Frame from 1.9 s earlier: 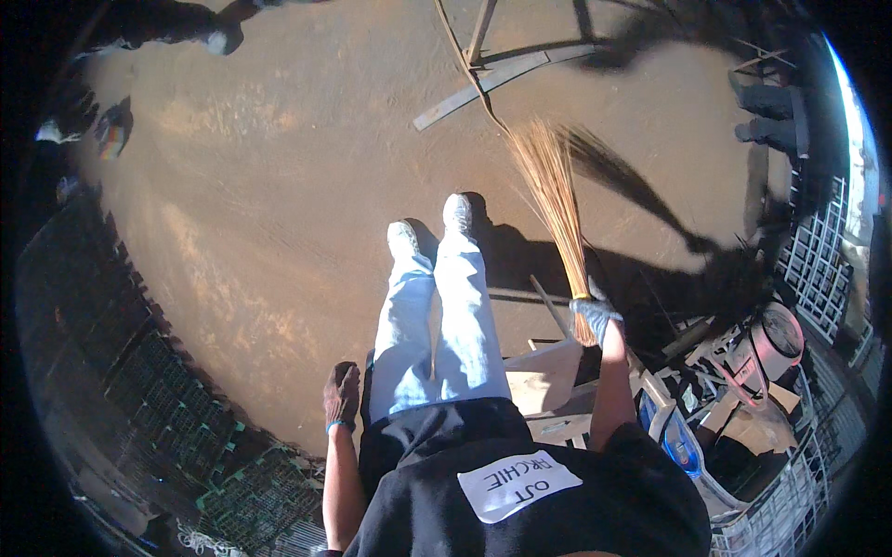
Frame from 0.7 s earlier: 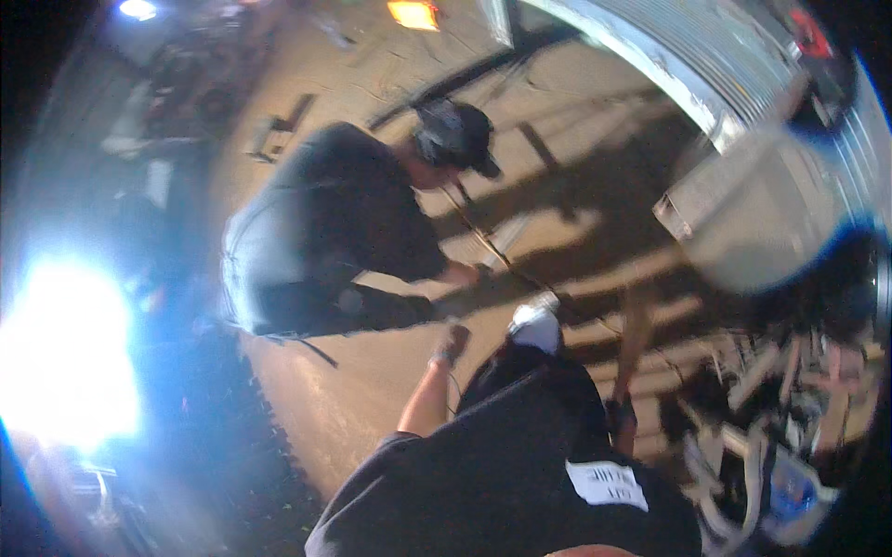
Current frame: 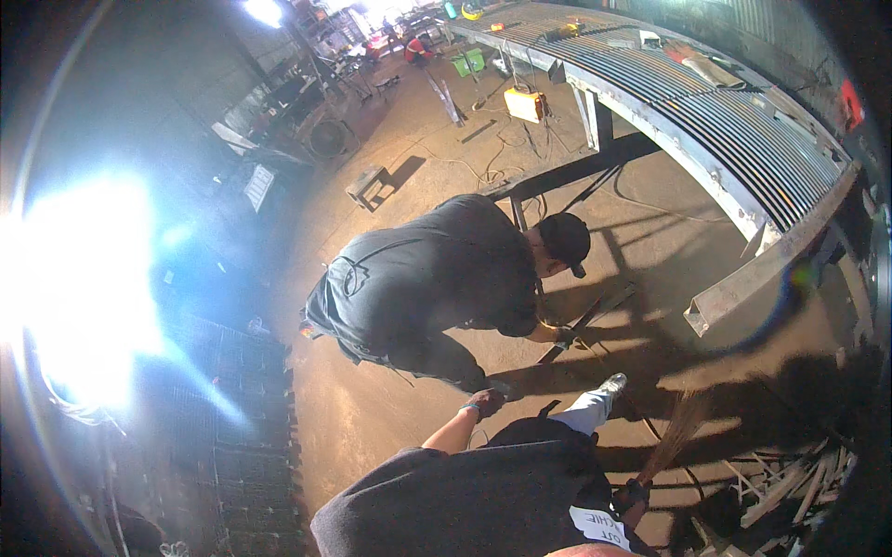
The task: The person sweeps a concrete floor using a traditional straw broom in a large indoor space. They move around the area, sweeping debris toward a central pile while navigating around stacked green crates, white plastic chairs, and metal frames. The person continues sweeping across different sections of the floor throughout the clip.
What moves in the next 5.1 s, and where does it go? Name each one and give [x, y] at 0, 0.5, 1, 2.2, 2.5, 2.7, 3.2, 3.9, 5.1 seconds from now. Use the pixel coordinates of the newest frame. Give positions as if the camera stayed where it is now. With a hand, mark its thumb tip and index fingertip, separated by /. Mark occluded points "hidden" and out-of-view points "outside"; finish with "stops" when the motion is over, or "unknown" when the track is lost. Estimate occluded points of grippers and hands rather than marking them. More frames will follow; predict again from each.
straw broom: [669, 446] [643, 460] [643, 434] [652, 455] [669, 452] [663, 456] [646, 431] [667, 443] [720, 377]
left hand: [502, 397]/[501, 403] [488, 408]/[490, 410] [457, 425]/[462, 423] [535, 391]/[534, 393] [524, 388]/[530, 386] [519, 398]/[527, 394] [506, 424]/[508, 424] [547, 382]/[547, 381] [567, 478]/[570, 483]
right hand: [640, 484]/[631, 491] [623, 501]/[613, 510] [625, 479]/[620, 487] [626, 493]/[612, 499] [625, 494]/[620, 498] [630, 501]/[621, 505] [615, 474]/[615, 483] [623, 481]/[629, 480] [714, 392]/[713, 396]

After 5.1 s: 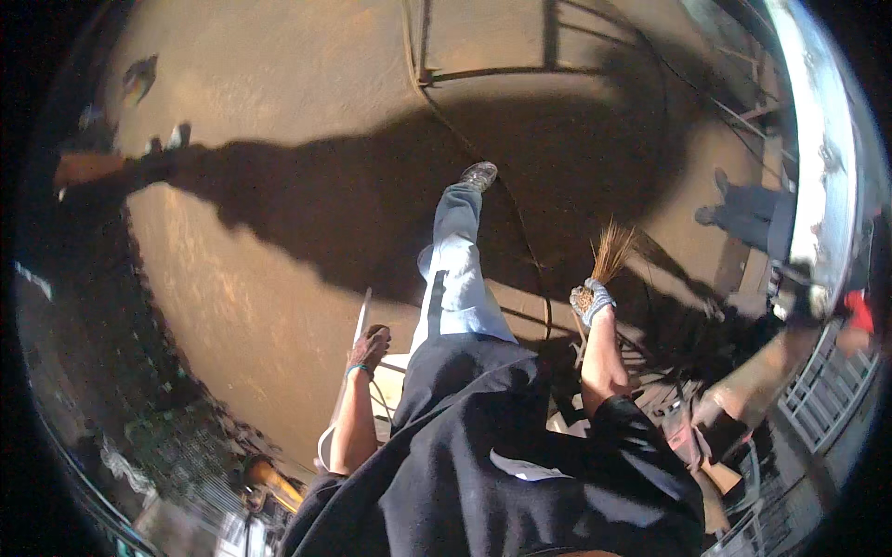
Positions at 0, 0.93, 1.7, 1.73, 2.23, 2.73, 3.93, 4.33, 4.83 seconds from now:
straw broom: [604, 265] [559, 237] [462, 187] [466, 193] [422, 187] [491, 221] [493, 172] [502, 180] [475, 178]
left hand: [385, 328]/[388, 330] [372, 323]/[376, 322] [346, 340]/[350, 342] [346, 338]/[350, 341] [349, 345]/[355, 347] [344, 325]/[351, 326] [345, 339]/[351, 341] [368, 353]/[379, 354] [377, 365]/[386, 364]
right hand: [589, 277]/[586, 279] [549, 303]/[552, 297] [457, 235]/[457, 243] [462, 241]/[462, 250] [406, 201]/[404, 200] [473, 240]/[466, 246] [514, 222]/[514, 215] [523, 216]/[519, 220] [509, 213]/[509, 216]

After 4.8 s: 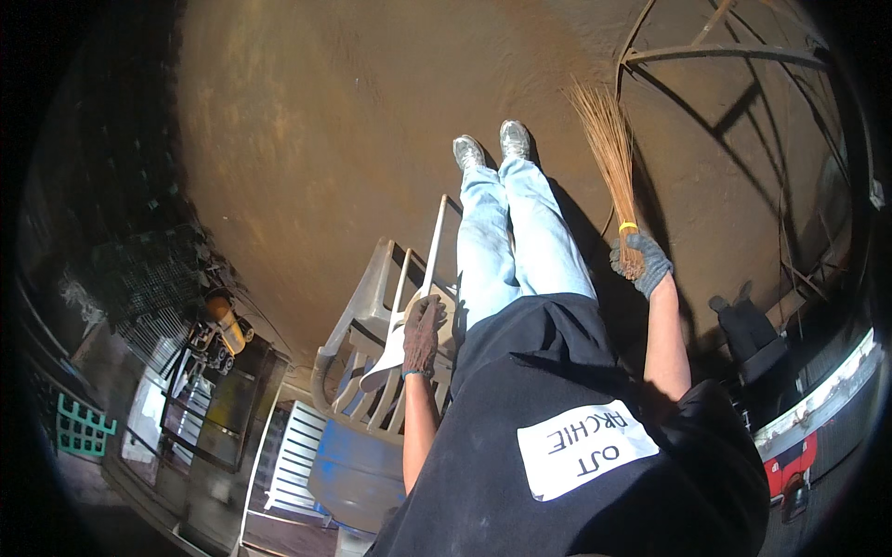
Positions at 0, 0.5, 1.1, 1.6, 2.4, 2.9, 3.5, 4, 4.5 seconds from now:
straw broom: [617, 178] [618, 183] [616, 180] [565, 137] [530, 25] [682, 188] [667, 200] [640, 148] [632, 63]
left hand: [433, 303]/[436, 299] [431, 310]/[433, 304] [388, 244]/[393, 239] [330, 228]/[340, 224] [399, 265]/[408, 265] [460, 260]/[465, 254] [434, 291]/[440, 290] [345, 199]/[359, 195] [316, 166]/[328, 167]
right hand: [630, 236]/[623, 230] [627, 235]/[620, 233] [600, 220]/[594, 226] [580, 133]/[563, 122] [544, 94]/[541, 83] [679, 229]/[670, 233] [665, 223]/[653, 230] [644, 180]/[632, 189] [638, 94]/[623, 105]

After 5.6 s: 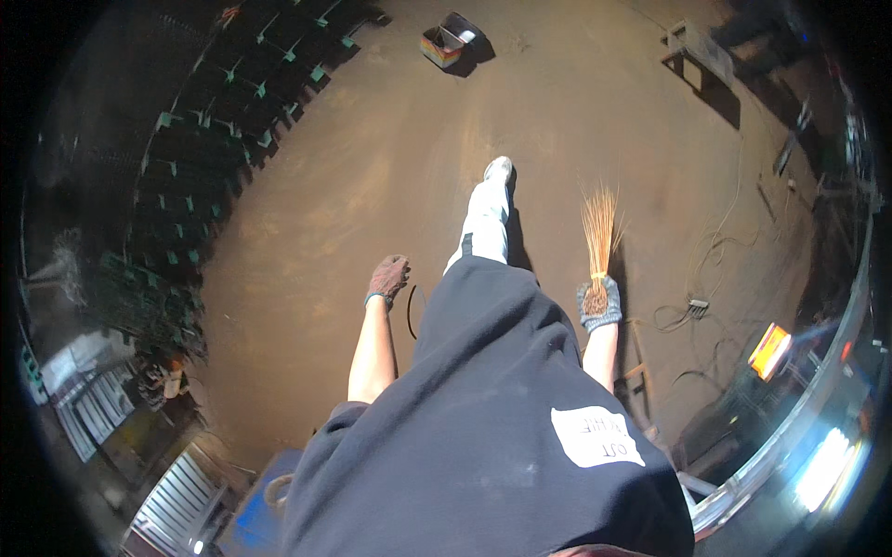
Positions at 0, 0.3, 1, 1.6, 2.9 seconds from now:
straw broom: [599, 251] [653, 196] [666, 83] [653, 8] outside
left hand: [406, 260]/[407, 261] [433, 195]/[439, 201] [467, 150]/[472, 159] outside/[492, 6] outside/[567, 5]
right hand: [609, 278]/[598, 279] [668, 213]/[659, 218] [682, 94]/[675, 101] [672, 23]/[667, 30] outside/[677, 3]

